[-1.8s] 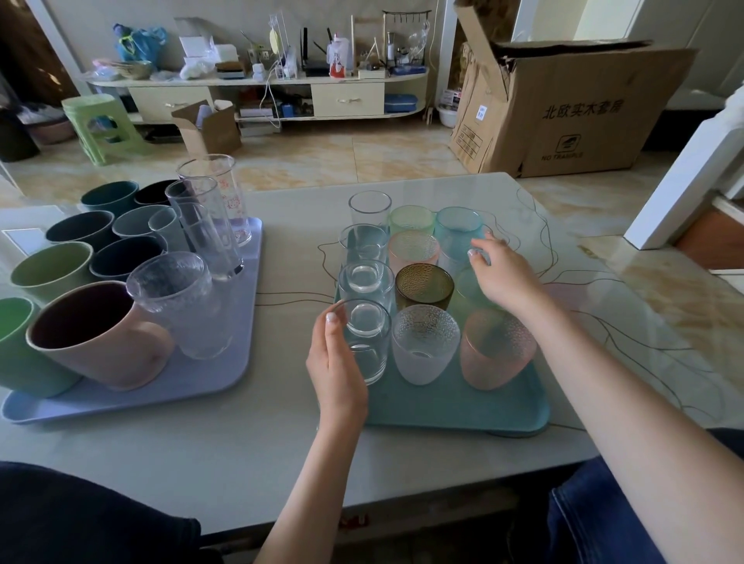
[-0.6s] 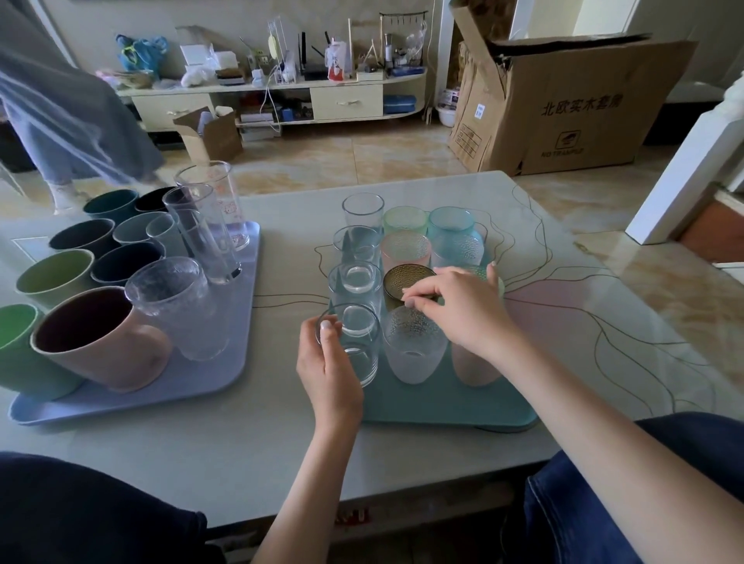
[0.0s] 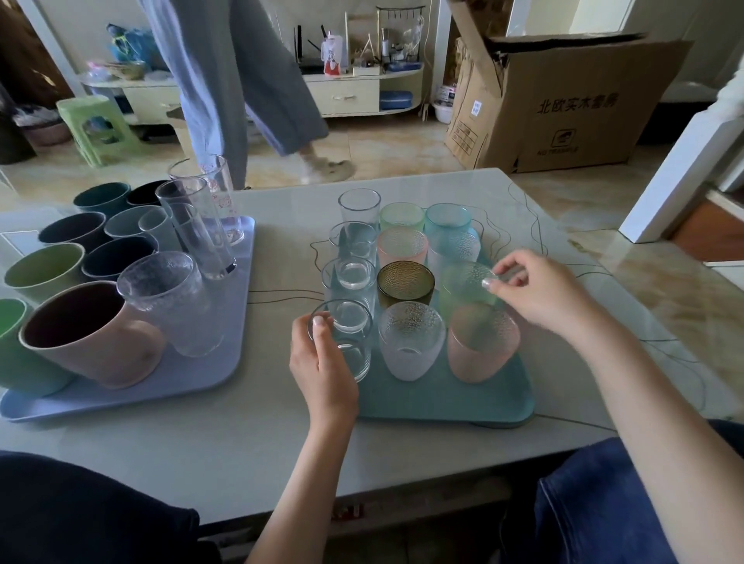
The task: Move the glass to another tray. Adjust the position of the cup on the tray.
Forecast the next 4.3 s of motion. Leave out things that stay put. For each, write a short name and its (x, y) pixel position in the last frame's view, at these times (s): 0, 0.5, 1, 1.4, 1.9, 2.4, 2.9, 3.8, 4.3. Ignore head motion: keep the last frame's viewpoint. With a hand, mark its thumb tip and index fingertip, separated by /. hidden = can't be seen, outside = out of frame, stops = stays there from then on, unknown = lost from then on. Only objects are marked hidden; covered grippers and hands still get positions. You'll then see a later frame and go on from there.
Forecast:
teal tray: (416, 333) (416, 333) (416, 333) (416, 333) (415, 333) (429, 308) (442, 281) stops
lavender tray: (149, 323) (149, 323) (149, 323) (149, 323) (149, 323) (149, 323) (149, 323) (144, 327) (148, 341)
pink textured glass: (480, 342) (482, 344) (475, 344) (471, 344) (488, 306) stops
frosted white textured glass: (410, 340) (410, 340) (408, 340) (407, 339) (431, 308) stops
left hand: (315, 322)/(330, 316) (418, 361)/(408, 350) (404, 358)/(393, 367) (409, 360)/(399, 355) (318, 351)/(323, 327) (344, 346)/(331, 312) (224, 323)/(253, 264) (7, 378)/(2, 396) (19, 423)/outside
right hand: (481, 278)/(489, 273) (462, 293)/(464, 309) (459, 294)/(456, 309) (461, 291)/(453, 303) (507, 339)/(514, 347) (503, 291)/(506, 287) (517, 199)/(501, 171) (237, 316)/(254, 319) (251, 327)/(264, 331)

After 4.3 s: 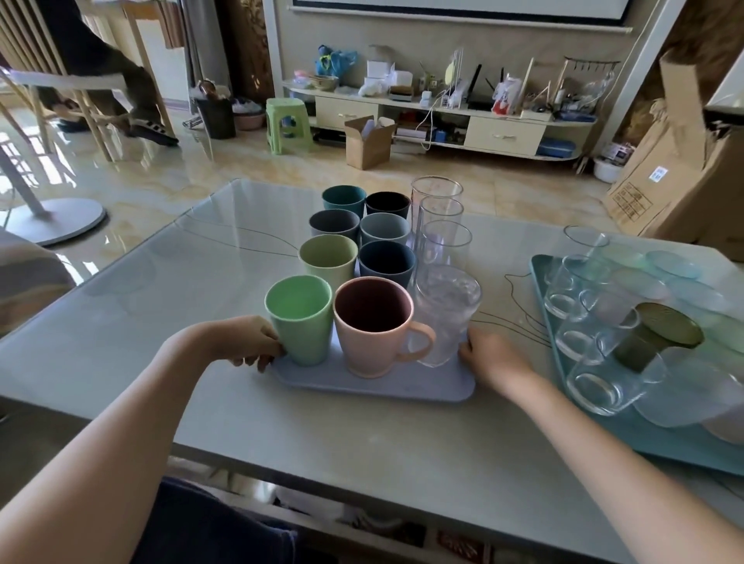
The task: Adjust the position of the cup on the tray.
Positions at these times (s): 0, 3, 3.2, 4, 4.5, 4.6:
lavender tray: (378, 322) (382, 339) stops
right hand: (461, 340)/(463, 346) (453, 189)/(423, 208) (474, 183)/(436, 199) (397, 254)/(394, 254) (394, 245)/(388, 247) (399, 228)/(390, 233)

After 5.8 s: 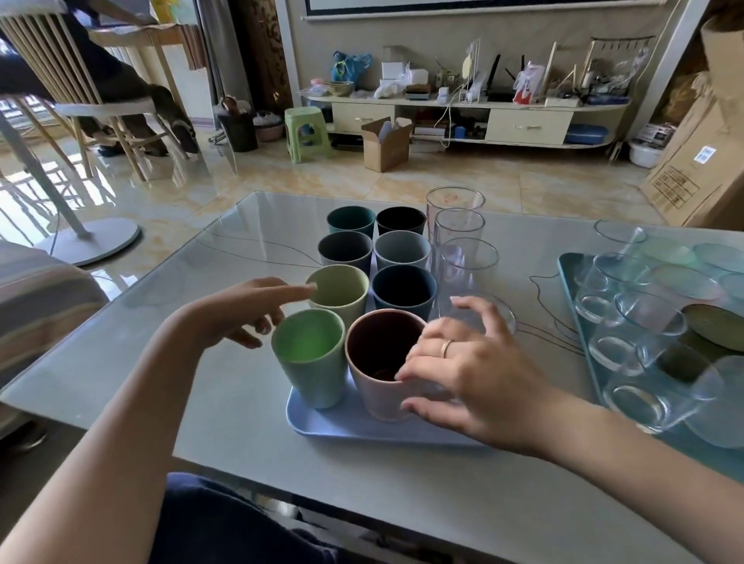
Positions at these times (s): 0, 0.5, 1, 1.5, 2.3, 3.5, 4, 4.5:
left hand: (317, 288)/(306, 304) (315, 325)/(314, 322) (325, 321)/(301, 343) (288, 258)/(309, 296) (294, 266)/(332, 304) (308, 267)/(329, 305) (297, 360)/(299, 355) (302, 344)/(308, 337)
right hand: (408, 397)/(408, 382) (424, 380)/(426, 383) (543, 282)/(529, 258) (519, 266)/(488, 265) (520, 274)/(475, 268) (470, 406)/(519, 324) (519, 404)/(533, 414) (511, 417)/(528, 432)

